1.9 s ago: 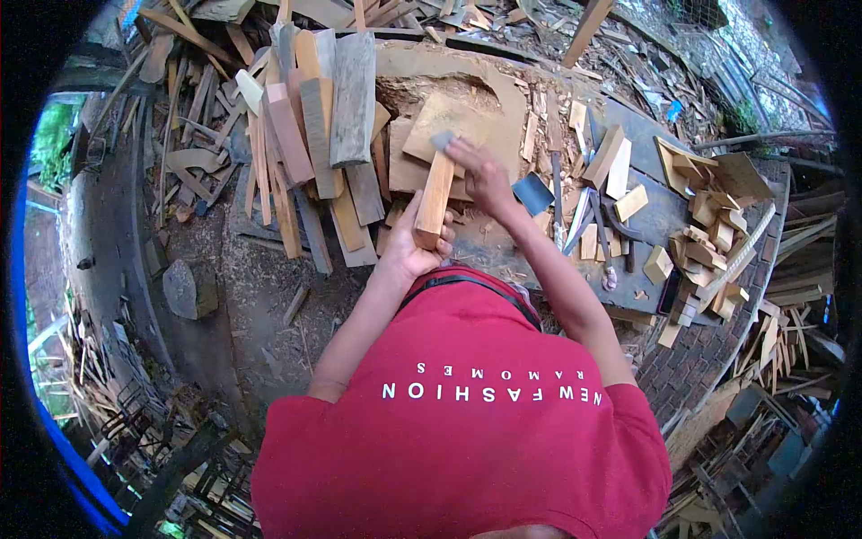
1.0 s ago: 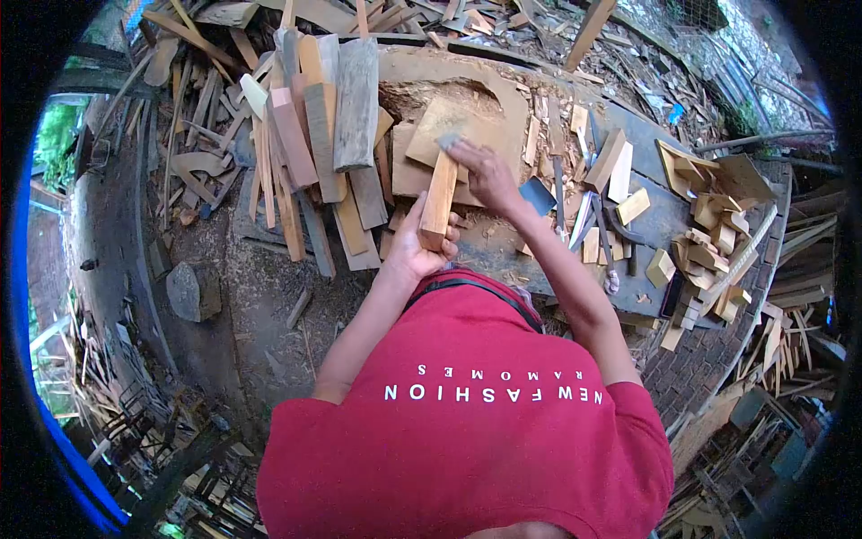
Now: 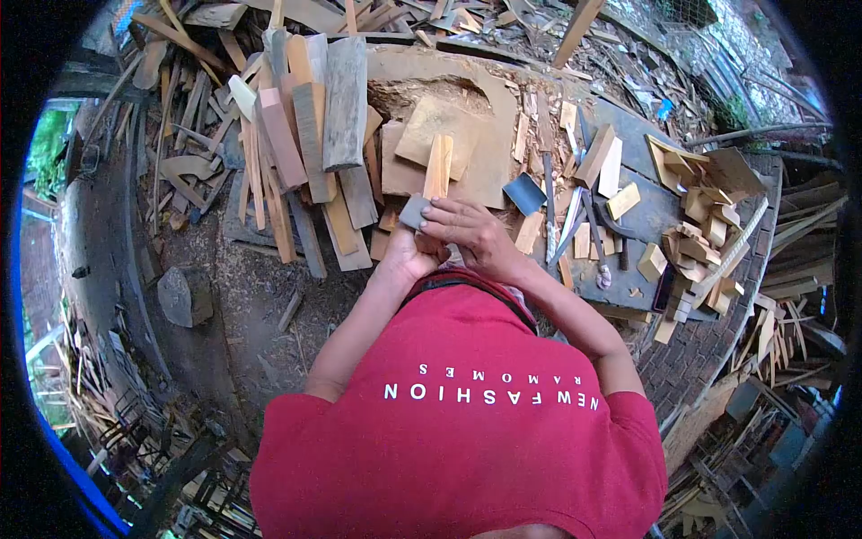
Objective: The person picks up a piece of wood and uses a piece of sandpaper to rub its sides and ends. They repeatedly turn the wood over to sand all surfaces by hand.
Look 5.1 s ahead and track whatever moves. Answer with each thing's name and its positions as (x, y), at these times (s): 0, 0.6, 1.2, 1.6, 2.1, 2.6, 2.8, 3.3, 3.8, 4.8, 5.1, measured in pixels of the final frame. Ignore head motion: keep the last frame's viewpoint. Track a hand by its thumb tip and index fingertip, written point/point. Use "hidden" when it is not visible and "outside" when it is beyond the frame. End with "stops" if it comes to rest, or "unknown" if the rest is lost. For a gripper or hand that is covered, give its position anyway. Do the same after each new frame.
long tan wooden block: (436, 185) (437, 179) (434, 199) (429, 210) (437, 178) (433, 198) (429, 206) (432, 197) (436, 184) (434, 197) (435, 174)
small gray piece of sandpaper: (415, 212) (421, 192) (435, 137) (421, 178) (423, 189) (435, 129) (424, 176) (439, 130) (428, 202) (436, 129) (423, 187)
right hand: (449, 252)/(426, 225) (455, 224)/(431, 204) (451, 166)/(435, 145) (449, 213)/(428, 189) (453, 224)/(433, 200) (453, 154)/(434, 137) (454, 207)/(431, 187) (455, 156)/(438, 133) (463, 233)/(439, 214) (451, 158)/(436, 137) (451, 221)/(432, 201)

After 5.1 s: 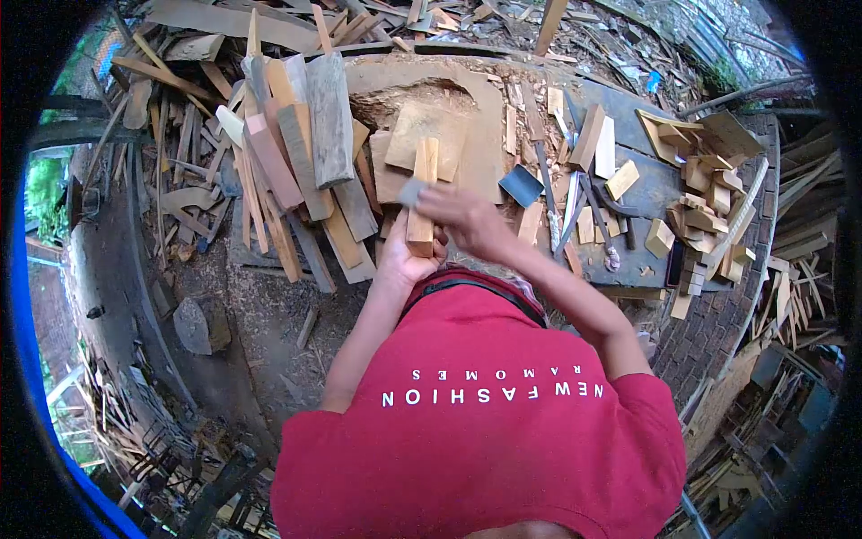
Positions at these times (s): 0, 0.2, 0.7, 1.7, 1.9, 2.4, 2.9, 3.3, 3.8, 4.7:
long tan wooden block: (424, 178) (425, 189) (424, 183) (419, 205) (417, 200) (419, 199) (417, 188) (417, 197) (429, 202) (425, 195)
small gray piece of sandpaper: (412, 193) (416, 217) (411, 202) (410, 172) (407, 144) (410, 157) (414, 222) (420, 139) (420, 166) (419, 139)
right hand: (445, 223)/(423, 206) (453, 253)/(427, 232) (447, 234)/(424, 217) (445, 206)/(419, 184) (433, 174)/(410, 152) (439, 186)/(418, 168) (454, 248)/(424, 235) (435, 169)/(421, 149) (445, 201)/(426, 176) (441, 167)/(423, 145)

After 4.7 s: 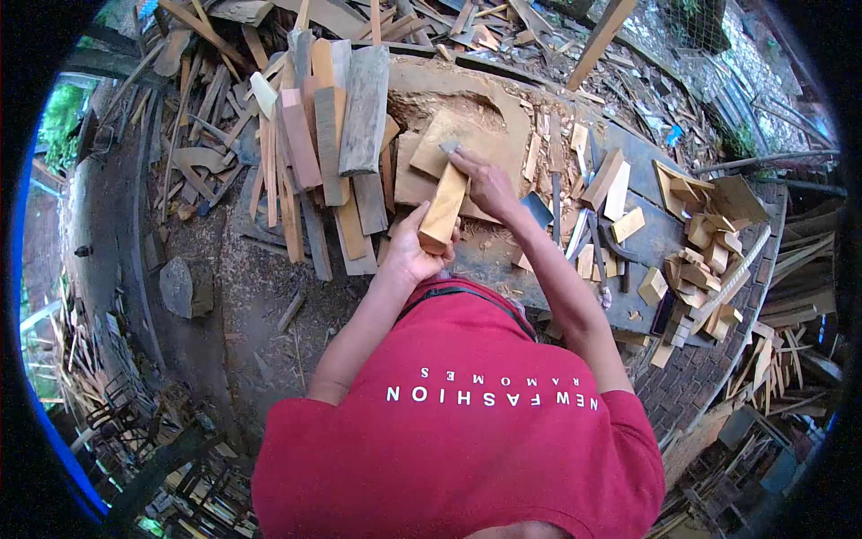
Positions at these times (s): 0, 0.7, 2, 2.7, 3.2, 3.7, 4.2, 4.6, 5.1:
small gray piece of sandpaper: (450, 148) (452, 141) (457, 161) (450, 164) (452, 162) (434, 218) (443, 190) (460, 152) (431, 218)
right hand: (465, 179)/(452, 154) (465, 170)/(452, 147) (475, 196)/(460, 172) (468, 198)/(456, 174) (467, 189)/(457, 169) (475, 250)/(448, 231) (480, 224)/(453, 204) (486, 178)/(463, 160) (469, 251)/(441, 233)

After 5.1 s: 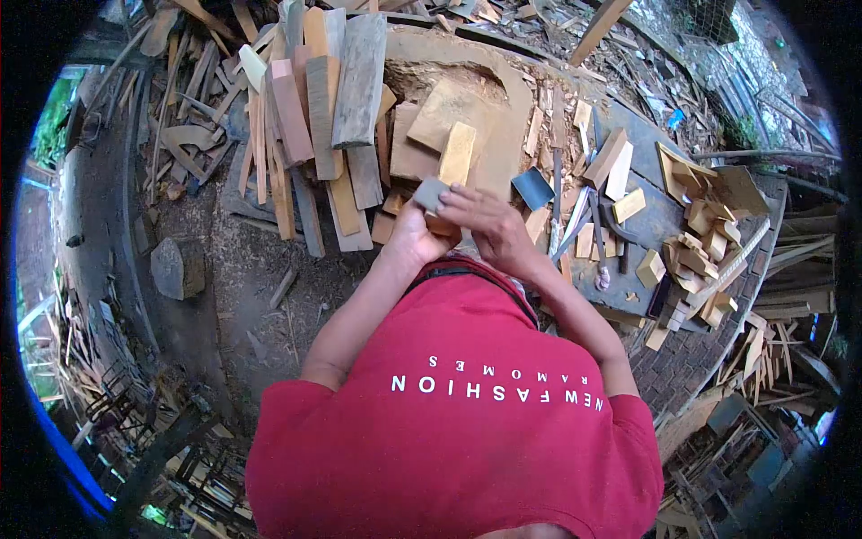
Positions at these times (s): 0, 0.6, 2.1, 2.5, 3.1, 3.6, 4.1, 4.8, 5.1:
long tan wooden block: (453, 171) (454, 172) (447, 186) (437, 192) (440, 171) (439, 170) (439, 183) (440, 176) (440, 167)
small gray piece of sandpaper: (431, 194) (433, 201) (460, 153) (437, 164) (431, 201) (416, 196) (443, 137) (451, 140) (429, 185)
right hand: (471, 229)/(443, 210) (474, 234)/(447, 213) (478, 191)/(468, 159) (467, 201)/(448, 173) (472, 238)/(442, 217) (453, 235)/(432, 209) (461, 172)/(451, 141) (481, 180)/(456, 153) (469, 218)/(441, 195)

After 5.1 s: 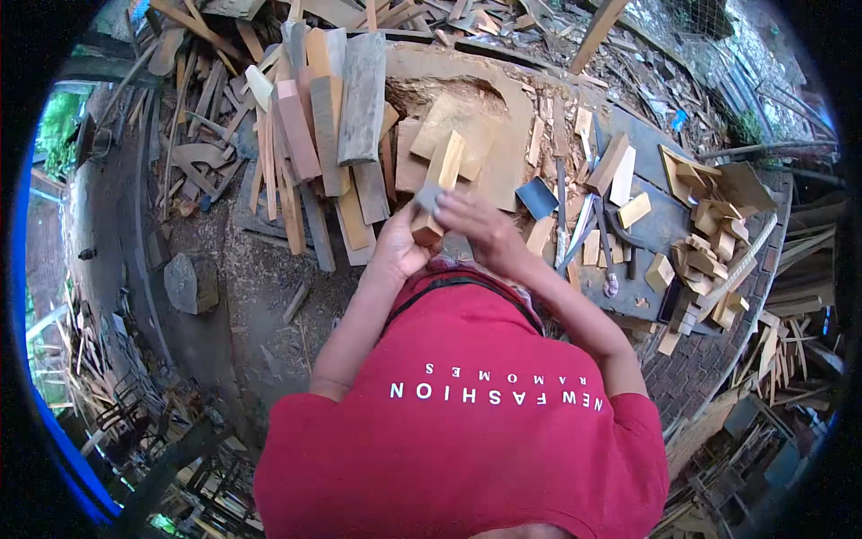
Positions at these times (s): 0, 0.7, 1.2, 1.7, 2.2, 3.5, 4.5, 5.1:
long tan wooden block: (440, 181) (447, 197) (452, 184) (444, 198) (445, 194) (447, 191) stops
small gray piece of sandpaper: (430, 198) (450, 145) (427, 203) (438, 161) (453, 134) (447, 149) (431, 218) (427, 226)
left hand: (415, 195)/(432, 197) (429, 198)/(452, 203) (418, 200)/(438, 200) (427, 198)/(450, 201) (427, 194)/(453, 199) (428, 195)/(450, 199) (432, 204)/(450, 204) (438, 200)/(455, 202)
right hand: (470, 229)/(441, 207) (481, 176)/(454, 156) (473, 233)/(438, 216) (464, 197)/(447, 174) (481, 164)/(457, 141) (481, 180)/(457, 155) (468, 253)/(443, 232) (474, 254)/(446, 237)

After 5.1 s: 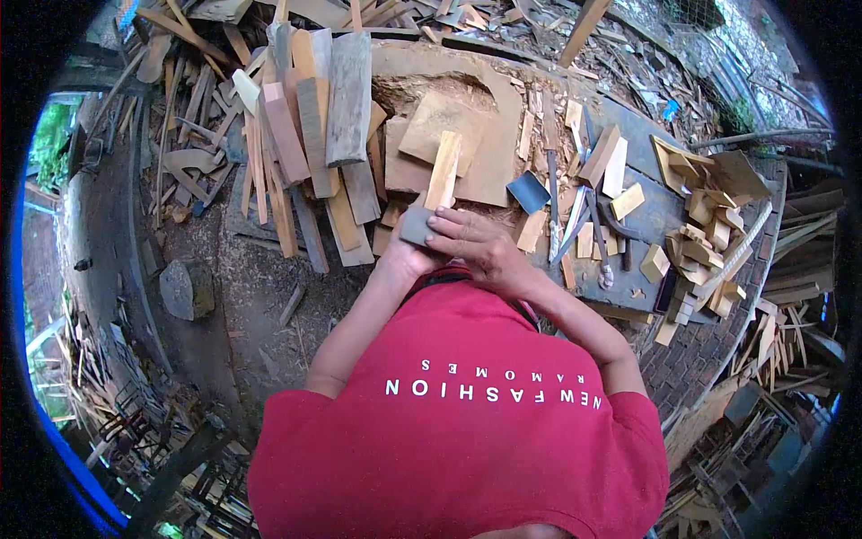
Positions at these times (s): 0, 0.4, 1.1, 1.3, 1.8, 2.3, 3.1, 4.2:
small gray piece of sandpaper: (416, 225) (434, 140) (439, 130) (417, 203) (441, 130) (436, 147) (435, 130) (419, 200)
left hand: (427, 198)/(445, 200) (415, 186)/(442, 195) (411, 183)/(444, 196) (410, 191)/(439, 194) (414, 186)/(446, 199) (406, 183)/(442, 197) (411, 185)/(441, 196) (419, 195)/(441, 199)
right hand: (464, 252)/(435, 236) (465, 175)/(442, 150) (472, 160)/(444, 140) (460, 240)/(435, 218) (475, 159)/(450, 139) (462, 183)/(445, 159) (464, 156)/(443, 134) (461, 229)/(436, 210)

